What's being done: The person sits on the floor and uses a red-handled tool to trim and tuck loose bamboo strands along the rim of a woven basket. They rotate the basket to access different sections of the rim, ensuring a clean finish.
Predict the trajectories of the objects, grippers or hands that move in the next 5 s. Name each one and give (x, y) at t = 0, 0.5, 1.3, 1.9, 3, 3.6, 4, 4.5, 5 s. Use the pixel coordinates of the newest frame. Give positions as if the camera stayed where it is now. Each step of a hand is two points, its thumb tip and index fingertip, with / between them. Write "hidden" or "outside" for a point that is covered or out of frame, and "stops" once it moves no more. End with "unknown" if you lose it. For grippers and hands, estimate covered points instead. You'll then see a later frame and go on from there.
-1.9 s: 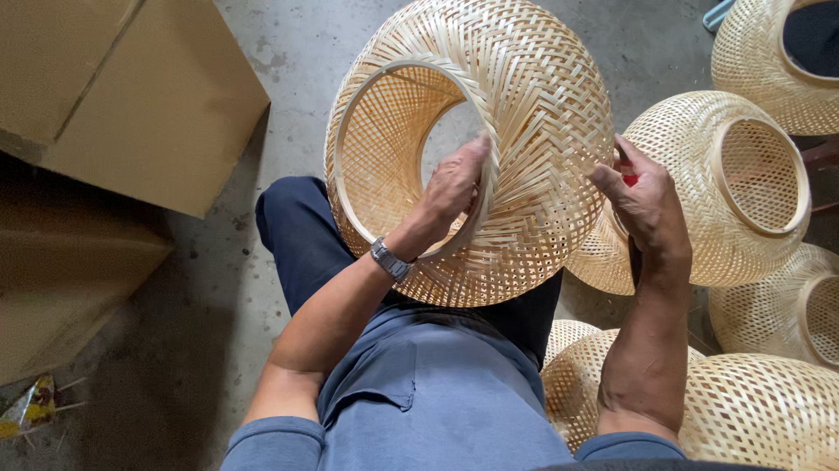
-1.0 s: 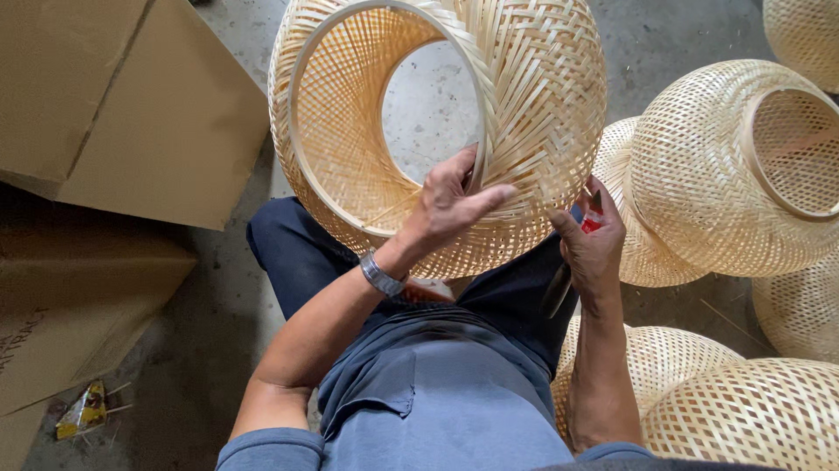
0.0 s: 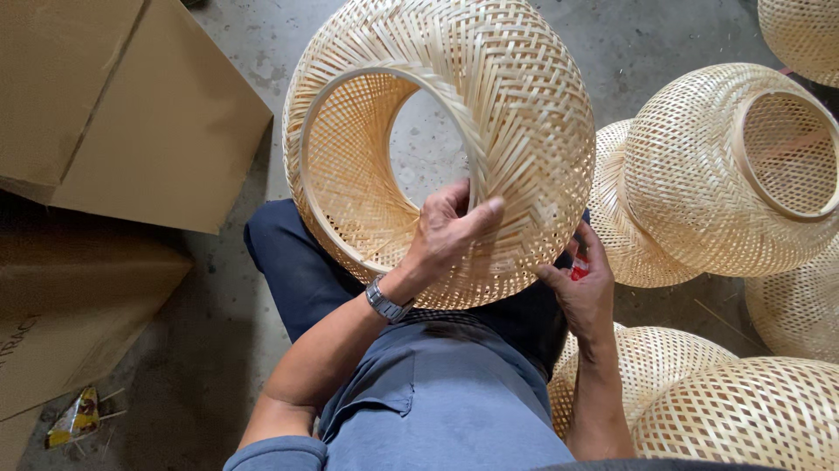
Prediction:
long-handled trimming knife with red collar: (578, 281) (584, 321) (646, 230) (657, 227) (625, 228) (691, 165) (673, 173) (689, 194) (633, 216)
left hand: (495, 203)/(502, 194) (489, 205)/(495, 195) (494, 209)/(497, 188) (494, 210)/(497, 191) (490, 208)/(494, 185) (488, 207)/(492, 183) (485, 202)/(491, 186) (480, 200)/(485, 178) (480, 202)/(483, 183)
right hand: (540, 268)/(572, 222) (552, 277)/(580, 247) (547, 207)/(569, 144) (545, 202)/(560, 132) (540, 190)/(534, 157) (558, 168)/(536, 156) (537, 166)/(517, 151) (576, 155)/(565, 112) (527, 186)/(524, 136)

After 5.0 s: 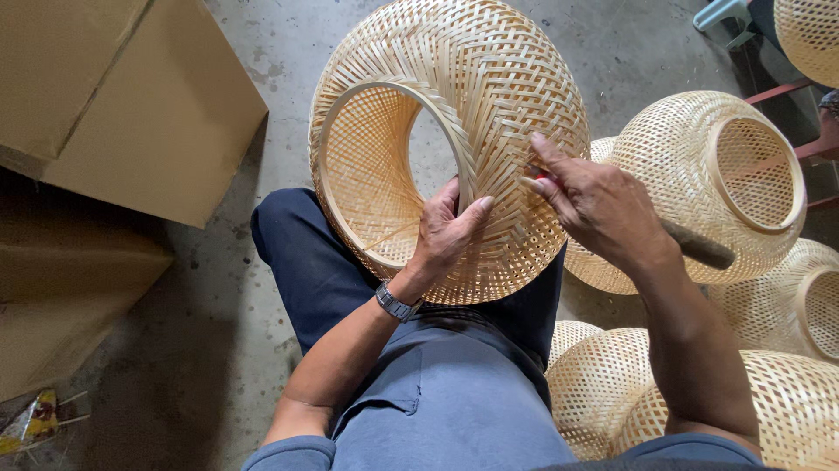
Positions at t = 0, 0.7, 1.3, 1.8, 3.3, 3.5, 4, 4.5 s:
long-handled trimming knife with red collar: (636, 218) (686, 208) (691, 199) (693, 198) (660, 197) (674, 187) (634, 196) (628, 201)
left hand: (488, 201)/(491, 182) (486, 199)/(492, 185) (488, 211)/(488, 196) (487, 211)/(487, 194) (485, 210)/(483, 197) (482, 209)/(483, 195) (477, 189)/(484, 181) (482, 185)/(501, 134)
right hand: (537, 186)/(535, 138) (601, 134)/(609, 95) (567, 189)/(581, 123) (564, 188)/(579, 118) (561, 183)/(551, 148) (608, 132)/(593, 104) (591, 149)/(608, 126) (600, 159)/(612, 129)

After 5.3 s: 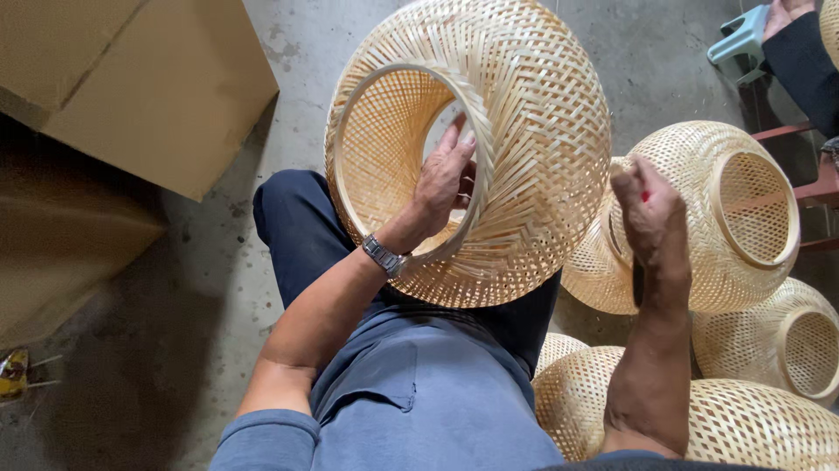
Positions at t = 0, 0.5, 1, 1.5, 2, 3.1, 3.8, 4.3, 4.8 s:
woven bamboo basket: (468, 150) (457, 122) (463, 151) (493, 166) (465, 149) (462, 148) (460, 145) (457, 142) (465, 144)
long-handled trimming knife with red collar: (642, 238) (575, 267) (587, 296) (620, 287) (609, 286) (597, 278) (599, 284) (592, 281) (615, 264)
left hand: (466, 142)/(468, 119) (517, 142)/(510, 88) (498, 172)/(492, 108) (521, 195)/(512, 121) (532, 195)/(485, 113) (532, 187)/(482, 118) (539, 191)/(483, 130) (538, 184)/(478, 124) (509, 195)/(474, 121)
right hand: (617, 174)/(636, 158) (559, 224)/(560, 200) (590, 244)/(582, 225) (582, 237)/(584, 194) (550, 223)/(565, 181) (549, 218)/(571, 179) (551, 213)/(574, 180) (545, 209)/(557, 183) (609, 191)/(614, 211)

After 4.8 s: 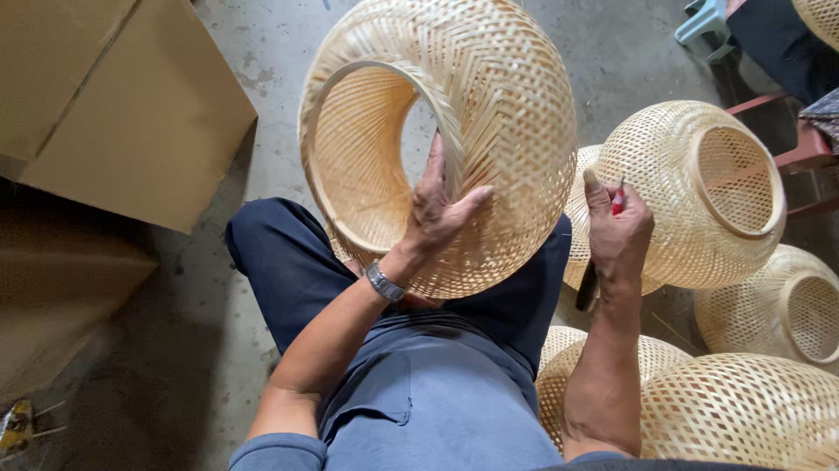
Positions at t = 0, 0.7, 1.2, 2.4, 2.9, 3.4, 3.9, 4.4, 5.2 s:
woven bamboo basket: (438, 144) (450, 156) (452, 159) (451, 158) (452, 153) (455, 153) (456, 150) (448, 141) (445, 136)
long-handled trimming knife with red collar: (602, 246) (575, 266) (575, 277) (554, 253) (585, 251) (583, 251) (604, 200) (604, 154) (594, 149)
left hand: (488, 189)/(443, 120) (469, 209)/(456, 179) (476, 213)/(471, 208) (476, 213)/(476, 202) (467, 192)/(472, 174) (473, 200)/(483, 189) (477, 198)/(478, 169) (484, 197)/(489, 184) (482, 199)/(490, 191)
right hand: (587, 174)/(595, 194) (534, 228)/(573, 184) (537, 242)/(579, 204) (533, 205)/(531, 194) (551, 209)/(560, 199) (547, 214)/(555, 204) (521, 177)/(550, 131) (490, 179)/(506, 127) (501, 182)/(496, 131)

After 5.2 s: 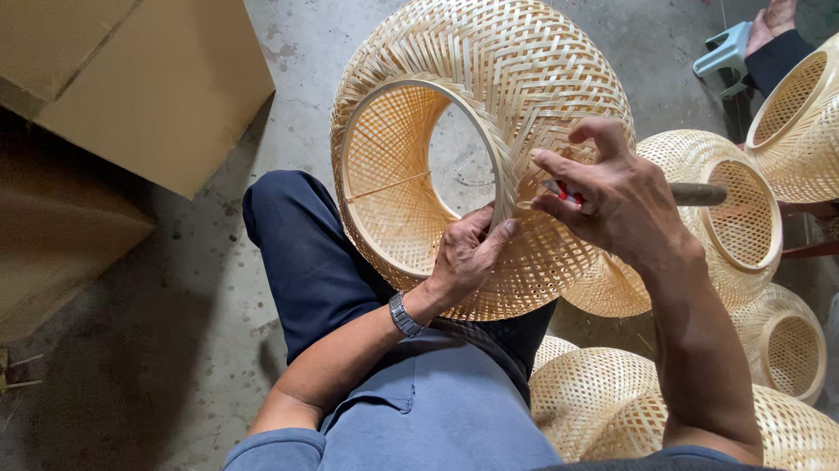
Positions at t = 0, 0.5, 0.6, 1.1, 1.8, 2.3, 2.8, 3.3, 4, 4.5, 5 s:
woven bamboo basket: (482, 157) (483, 157) (486, 157) (490, 159) (491, 169) (483, 170) (480, 171) (488, 176) stops
long-handled trimming knife with red collar: (634, 192) (663, 175) (685, 173) (667, 191) (689, 246) (677, 250) (687, 250) (692, 234) (697, 216) (699, 226) (698, 199)
left hand: (512, 225)/(520, 218) (516, 232)/(512, 242) (517, 234)/(506, 245) (515, 199)/(515, 171) (508, 205)/(509, 165) (503, 211)/(507, 179) (506, 222)/(508, 188) (519, 235)/(513, 186) (519, 238)/(510, 191) (520, 239)/(511, 198) (524, 243)/(518, 197)
right hand: (534, 212)/(536, 160) (577, 176)/(608, 120) (617, 154)/(663, 101) (612, 139)/(615, 116) (643, 192)/(643, 169) (556, 231)/(569, 196) (560, 234)/(575, 219) (564, 248)/(567, 230) (575, 246)/(595, 241) (569, 244)/(591, 238) (569, 239)/(604, 239)

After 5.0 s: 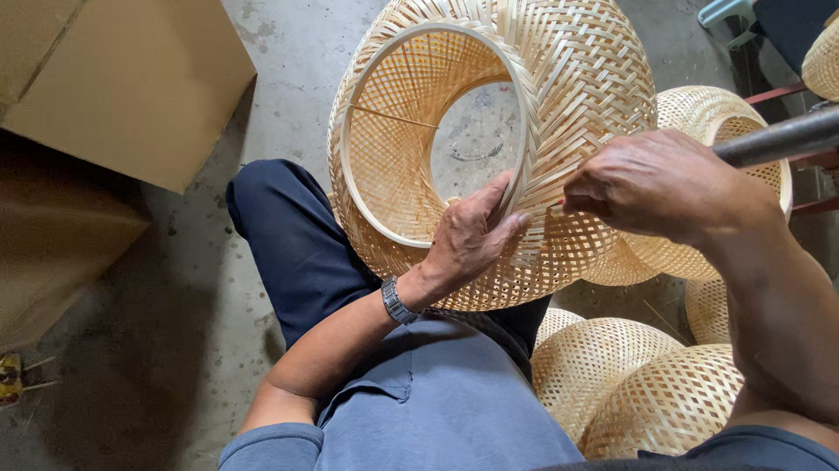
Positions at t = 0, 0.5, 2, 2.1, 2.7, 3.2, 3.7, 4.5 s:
woven bamboo basket: (490, 147) (485, 148) (502, 143) (499, 142) (474, 128) (477, 127) (467, 112) (454, 132)
long-handled trimming knife with red collar: (708, 160) (703, 190) (684, 207) (685, 209) (623, 259) (622, 258) (601, 276) (561, 280)
left hand: (525, 215)/(518, 167) (518, 211)/(509, 168) (526, 200)/(513, 203) (534, 191)/(528, 200) (517, 218)/(512, 222) (473, 148)/(496, 162) (466, 85)/(495, 100) (496, 157)/(497, 152)
right hand: (572, 209)/(609, 208) (574, 209)/(587, 205) (623, 165)/(656, 117) (621, 164)/(652, 118) (588, 218)/(634, 170) (577, 225)/(628, 177) (560, 235)/(596, 193) (528, 244)/(557, 207)

